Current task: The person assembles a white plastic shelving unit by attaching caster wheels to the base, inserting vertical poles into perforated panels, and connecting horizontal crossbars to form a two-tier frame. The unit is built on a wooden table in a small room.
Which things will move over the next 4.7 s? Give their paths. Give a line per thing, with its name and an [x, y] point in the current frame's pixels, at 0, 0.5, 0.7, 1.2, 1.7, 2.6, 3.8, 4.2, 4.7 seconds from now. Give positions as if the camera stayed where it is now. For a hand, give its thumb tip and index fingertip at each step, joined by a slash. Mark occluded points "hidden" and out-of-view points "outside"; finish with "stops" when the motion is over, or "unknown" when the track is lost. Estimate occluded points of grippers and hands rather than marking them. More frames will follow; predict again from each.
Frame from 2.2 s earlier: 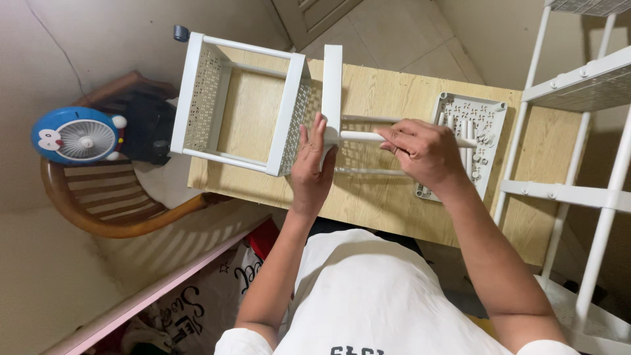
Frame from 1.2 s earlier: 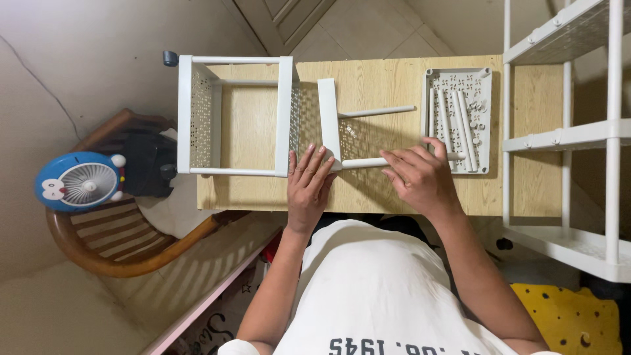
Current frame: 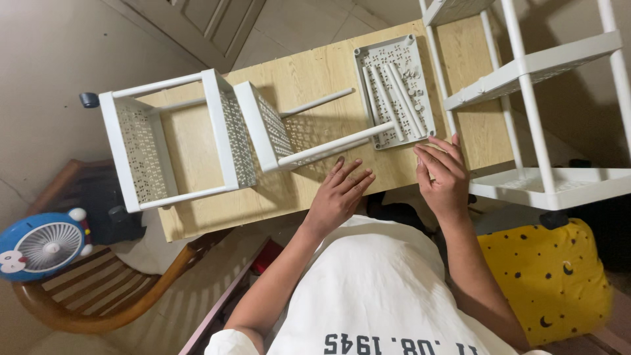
white perforated shelf basket with legs: [261, 126] [261, 126] [261, 126] [261, 126] [261, 126] [261, 126] [245, 150] [247, 159] [251, 160]
white plastic pole: [386, 103] [386, 103] [386, 103] [383, 108] [417, 154] [382, 201] [311, 106] [292, 96] [287, 88]
left hand: [362, 192]/[374, 174] [392, 152]/[395, 136] [389, 139]/[396, 126] [397, 136]/[403, 126] [384, 150]/[385, 138] [340, 218]/[347, 197] [216, 137]/[200, 113] [215, 132]/[200, 107] [218, 126]/[203, 101]
right hand: [421, 157]/[415, 149] [414, 146]/[416, 137] [405, 141]/[410, 135] [403, 142]/[410, 138] [449, 182]/[452, 175] [368, 216]/[364, 198] [271, 121]/[262, 112] [257, 109]/[247, 102] [257, 102]/[243, 98]

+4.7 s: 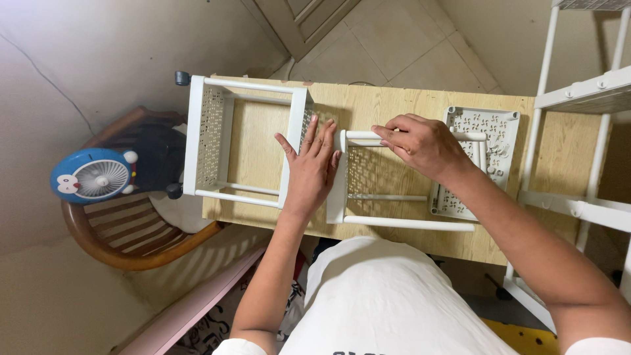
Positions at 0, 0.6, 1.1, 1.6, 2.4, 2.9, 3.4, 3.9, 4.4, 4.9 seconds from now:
white perforated shelf basket with legs: [338, 178] [341, 179] [343, 180] [349, 171] [341, 176] [372, 200] [371, 204] [380, 200] [401, 208] [409, 219]
white plastic pole: [409, 224] [409, 224] [409, 224] [409, 224] [422, 187] [439, 165] [437, 172] [439, 153] [453, 152] [471, 172]
white plastic pole: [416, 136] [415, 134] [413, 143] [407, 156] [367, 129] [353, 137] [350, 146] [346, 138] [403, 152] [439, 172]
left hand: [337, 151]/[332, 123] [340, 152]/[335, 121] [342, 158]/[329, 126] [329, 199]/[327, 176] [344, 226]/[342, 224] [317, 235]/[313, 225] [320, 214]/[318, 191] [328, 214]/[329, 196] [356, 239]/[358, 223] [388, 249]/[391, 229]
right hand: [384, 143]/[373, 134] [388, 135]/[372, 131] [381, 145]/[374, 133] [411, 199]/[407, 187] [402, 207]/[392, 205] [427, 194]/[420, 181] [392, 249]/[398, 230] [402, 229]/[409, 219] [449, 238]/[496, 225] [425, 236]/[458, 216]

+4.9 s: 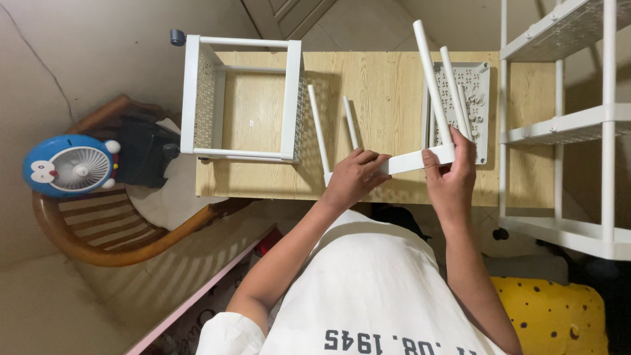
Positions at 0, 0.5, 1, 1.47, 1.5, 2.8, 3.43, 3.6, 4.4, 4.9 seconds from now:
white perforated shelf basket with legs: [399, 164] [422, 154] [406, 136] [396, 128] [395, 128] [389, 113] [396, 117] [400, 120] [398, 117] [398, 112]
white plastic pole: [456, 94] [445, 78] [383, 84] [366, 81] [365, 82] [345, 81] stops
white plastic pole: [432, 84] [454, 65] [394, 57] [368, 58] [367, 59] [348, 51] [351, 53] [360, 54] [357, 53] [354, 50]
left hand: [388, 177]/[389, 155] [367, 195]/[370, 170] [380, 189]/[374, 168] [384, 188]/[371, 165] [384, 188]/[371, 166] [352, 185]/[350, 167] [267, 172]/[258, 146] [269, 171]/[266, 146] [273, 164]/[273, 159] [272, 164]/[271, 159]
right hand: [424, 148]/[451, 126] [479, 118]/[477, 103] [434, 81]/[427, 73] [408, 72]/[404, 59] [405, 72]/[401, 58] [385, 132]/[378, 116] [325, 174]/[320, 155] [321, 175]/[319, 155] [315, 172]/[315, 163] [316, 167]/[315, 158]

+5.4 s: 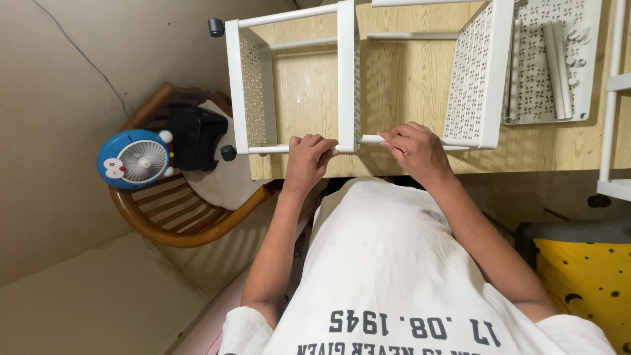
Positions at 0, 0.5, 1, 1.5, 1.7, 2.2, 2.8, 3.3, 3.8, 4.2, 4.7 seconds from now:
white plastic pole: [419, 1] [424, 2] [430, 3] [428, 3] [424, 6] [426, 6] [430, 7] [428, 7] [430, 9] [429, 13] [434, 6]
white two-tier frame with caster wheels: [293, 82] [292, 82] [290, 80] [293, 80] [298, 82] [298, 84] [298, 84] [299, 86] [305, 88] [307, 93] [312, 89]
left hand: [338, 151]/[336, 146] [337, 151]/[335, 146] [338, 148]/[336, 144] [340, 148]/[338, 144] [342, 150]/[340, 148] [344, 152]/[341, 149] [345, 152]/[341, 148] [347, 152]/[342, 150] [351, 154]/[346, 155] [355, 159]/[349, 160] [353, 143]/[350, 136]
right hand: [384, 146]/[381, 136] [387, 144]/[385, 135] [386, 149]/[382, 140] [384, 150]/[382, 141] [382, 153]/[379, 142] [381, 156]/[379, 146] [382, 157]/[378, 146] [383, 159]/[379, 145] [386, 159]/[385, 149] [388, 164]/[387, 152] [400, 142]/[400, 126]

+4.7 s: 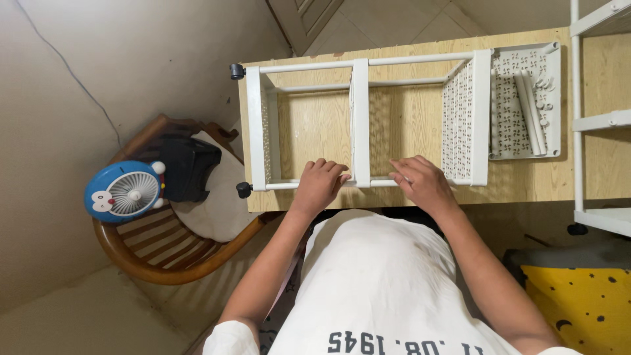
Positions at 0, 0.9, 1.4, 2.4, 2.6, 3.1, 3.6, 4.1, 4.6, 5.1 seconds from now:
white perforated shelf basket with legs: [469, 118] [451, 131] [484, 60] [480, 124] [480, 124] [481, 125] [488, 117] [489, 120] [467, 100] [463, 112]
white plastic pole: [406, 82] [408, 36] outside [425, 80] [425, 81] [426, 83] [422, 79] [427, 107] [427, 137] [424, 164]
white plastic pole: [420, 58] [400, 73] [426, 76] [431, 171] [432, 172] [432, 172] [426, 167] [420, 189] [408, 187] [406, 196]
white two-tier frame with caster wheels: [309, 124] [291, 136] [279, 85] [289, 137] [290, 139] [291, 138] [287, 136] [280, 152] [281, 133] [284, 141]
left hand: [348, 177]/[345, 171] [322, 81]/[325, 71] [320, 91]/[324, 76] [347, 180]/[342, 175] [348, 182]/[340, 181] [351, 184]/[339, 177] [325, 96]/[323, 70] [335, 129]/[329, 120] [342, 152]/[334, 145] [342, 178]/[336, 172]
right hand: [392, 177]/[392, 162] [387, 80]/[380, 72] [398, 83]/[396, 77] [395, 180]/[392, 167] [393, 182]/[391, 169] [390, 182]/[386, 160] [391, 89]/[386, 71] [397, 117]/[392, 112] [398, 149]/[389, 137] [398, 173]/[391, 156]

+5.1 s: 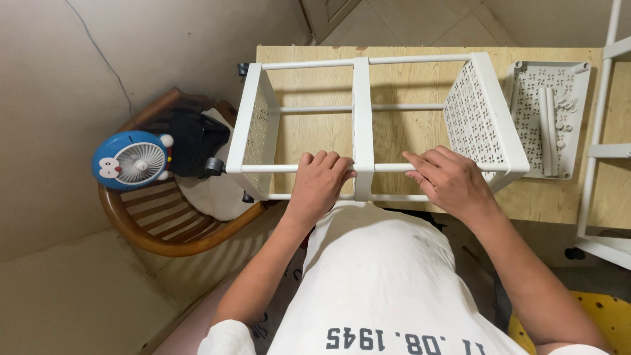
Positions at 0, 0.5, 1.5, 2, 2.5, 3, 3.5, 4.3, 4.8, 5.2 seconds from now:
white perforated shelf basket with legs: [485, 120] [475, 128] [471, 125] [473, 118] [471, 119] [441, 155] [392, 169] [373, 178] [382, 176] [382, 176]
white plastic pole: [441, 168] [431, 192] [417, 186] [418, 180] [417, 174] [368, 177] [326, 142] [319, 129] stops
white plastic pole: [416, 198] hidden hidden hidden hidden hidden [339, 151] hidden hidden [334, 135]
white two-tier frame with caster wheels: [301, 128] [306, 135] [308, 120] [312, 111] [312, 109] [304, 74] [346, 21] [373, 27] stops
left hand: [354, 172]/[349, 166] [355, 197]/[345, 192] [349, 187]/[346, 181] [364, 188]/[368, 170] [403, 188]/[400, 166] [368, 177]/[359, 168] [327, 134]/[332, 118] [323, 128]/[336, 111] [352, 146]/[360, 133] [391, 153]/[401, 143]
right hand: [411, 174]/[406, 156] [402, 199]/[398, 187] [390, 191]/[387, 179] [461, 129]/[459, 121] [452, 60]/[455, 37] [459, 78]/[461, 73] [450, 122]/[454, 118] [437, 151]/[445, 142] [442, 149]/[456, 135] [479, 155]/[489, 144]

